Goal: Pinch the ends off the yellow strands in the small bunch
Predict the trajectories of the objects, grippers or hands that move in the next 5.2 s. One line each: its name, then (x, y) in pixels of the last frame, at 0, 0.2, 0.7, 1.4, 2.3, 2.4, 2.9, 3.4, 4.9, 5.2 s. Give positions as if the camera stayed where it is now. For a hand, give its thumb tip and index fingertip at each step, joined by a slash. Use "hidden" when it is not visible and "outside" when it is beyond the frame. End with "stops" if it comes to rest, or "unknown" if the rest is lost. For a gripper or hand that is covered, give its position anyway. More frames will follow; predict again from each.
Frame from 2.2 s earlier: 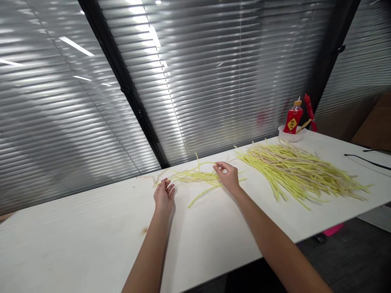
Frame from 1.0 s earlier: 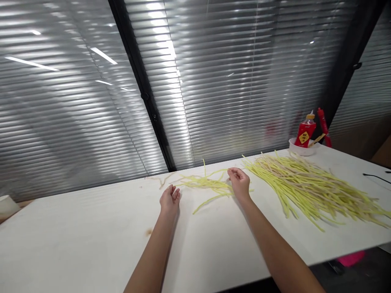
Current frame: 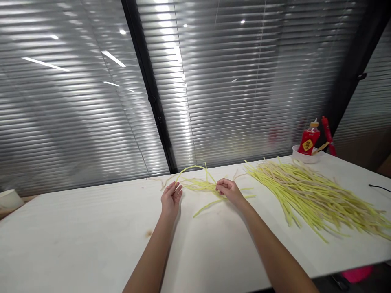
yellow strand: (195, 167) (197, 163) (199, 164) (196, 168) (193, 168) (194, 169) (194, 167) (201, 167) (215, 192) (215, 193)
left hand: (176, 186)/(174, 183) (182, 185)/(180, 181) (196, 191)/(194, 189) (200, 194)/(198, 193) (205, 198)/(203, 196) (205, 198)/(203, 196) (205, 198)/(204, 198) (206, 199)/(205, 199) (209, 213)/(215, 210) (209, 212)/(214, 209)
right hand: (216, 186)/(218, 187) (216, 186)/(217, 187) (214, 190)/(216, 189) (209, 194)/(209, 189) (205, 195)/(202, 192) (205, 195)/(203, 192) (205, 196)/(204, 193) (206, 195)/(205, 192) (219, 191)/(219, 187) (216, 188)/(217, 186)

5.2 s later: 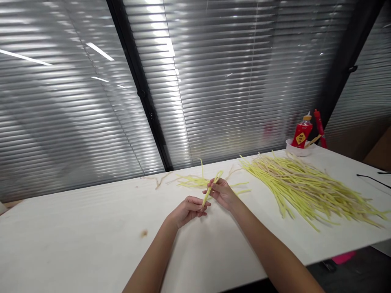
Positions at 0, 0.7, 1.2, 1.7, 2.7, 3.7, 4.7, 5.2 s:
yellow strand: (210, 190) (203, 208) (200, 190) (203, 190) (204, 191) (204, 188) (191, 195) (189, 200)
left hand: (204, 210)/(210, 206) (205, 199)/(208, 209) (203, 193)/(202, 200) (203, 194)/(205, 203) (202, 194)/(202, 204) (201, 191)/(202, 201) (187, 184)/(191, 188) (185, 184)/(187, 192)
right hand: (211, 185)/(212, 182) (200, 193)/(207, 196) (201, 188)/(200, 187) (204, 184)/(203, 183) (207, 181)/(205, 181) (209, 178)/(207, 180) (193, 202)/(192, 198) (191, 201)/(188, 200)

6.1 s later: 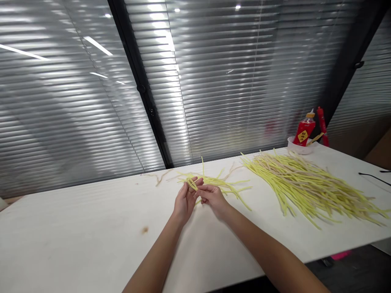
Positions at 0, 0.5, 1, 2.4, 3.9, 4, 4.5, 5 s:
yellow strand: (193, 186) (194, 189) (196, 192) (195, 192) hidden hidden (187, 207) (187, 207)
yellow strand: (199, 203) (199, 203) (199, 203) (199, 203) (208, 194) (209, 191) (206, 178) (201, 163)
left hand: (187, 181)/(195, 179) (193, 186)/(196, 184) (195, 185)/(195, 187) (194, 184)/(195, 187) (197, 188)/(196, 188) (202, 194)/(201, 194) (189, 183)/(191, 185) (188, 181)/(190, 182)
right hand: (197, 191)/(196, 188) (197, 195)/(197, 194) (196, 195)/(198, 194) (197, 196)/(197, 196) (221, 191)/(218, 193) (219, 190)/(217, 191) (224, 188)/(224, 189) (214, 180)/(216, 187)

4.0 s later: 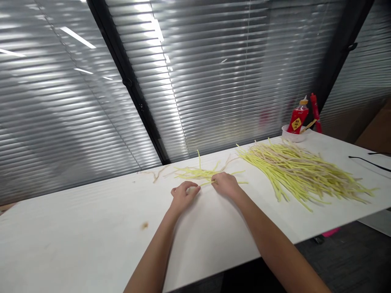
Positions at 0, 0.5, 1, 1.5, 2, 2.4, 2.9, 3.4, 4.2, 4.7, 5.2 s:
yellow strand: (205, 184) (202, 171) (195, 157) (192, 160) (194, 161) (197, 173) (196, 179) (192, 181) (199, 184) (198, 185) (201, 189)
left hand: (199, 187)/(198, 187) (185, 178)/(187, 179) (184, 176)/(186, 177) (196, 183)/(199, 184) (195, 182)/(199, 183) (197, 182)/(202, 184) (197, 181)/(200, 186) (193, 181)/(194, 181) (201, 186)/(202, 189) (200, 186)/(201, 189) (202, 189)/(205, 192)
right hand: (216, 182)/(214, 184) (221, 180)/(221, 181) (210, 173)/(212, 180) (200, 183)/(207, 191) (198, 190)/(199, 195) (197, 194)/(198, 200) (197, 196)/(196, 201) (198, 185)/(198, 189) (203, 178)/(201, 176) (204, 174)/(202, 173) (205, 171)/(208, 175)

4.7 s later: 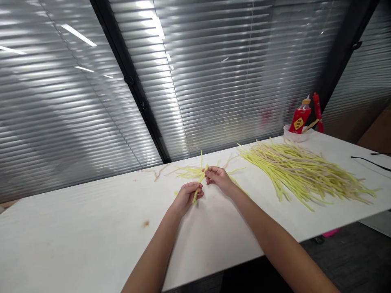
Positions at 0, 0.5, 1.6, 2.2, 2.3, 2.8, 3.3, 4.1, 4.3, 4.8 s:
yellow strand: (200, 184) (203, 188) (195, 185) (194, 184) (194, 184) (194, 183) (193, 192) (192, 184) (192, 183) (191, 187)
left hand: (201, 185)/(202, 188) (204, 188)/(206, 190) (192, 177)/(193, 177) (192, 178)/(192, 178) (191, 178)/(190, 178) (192, 178)/(197, 174) (191, 186)/(190, 186) (190, 176)/(193, 174) (188, 175)/(193, 173) (190, 178)/(191, 180)
right hand: (205, 172)/(203, 172) (207, 170)/(209, 174) (196, 183)/(196, 185) (194, 191)/(194, 189) (195, 190)/(195, 189) (196, 190)/(195, 194) (196, 198)/(194, 202) (193, 189)/(196, 195) (195, 189)/(195, 193) (193, 194)/(194, 199)

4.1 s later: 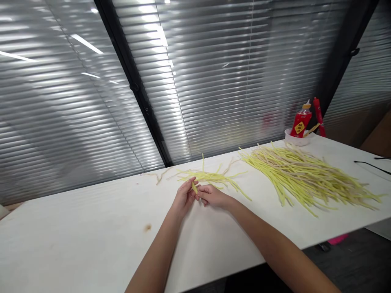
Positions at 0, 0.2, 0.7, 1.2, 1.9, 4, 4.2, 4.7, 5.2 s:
right hand: (195, 192)/(198, 199) (197, 192)/(197, 197) (195, 197)/(196, 203) (199, 196)/(198, 203) (200, 191)/(193, 189) (206, 188)/(201, 184) (210, 186)/(205, 181) (218, 179)/(216, 181) (222, 173)/(220, 175)

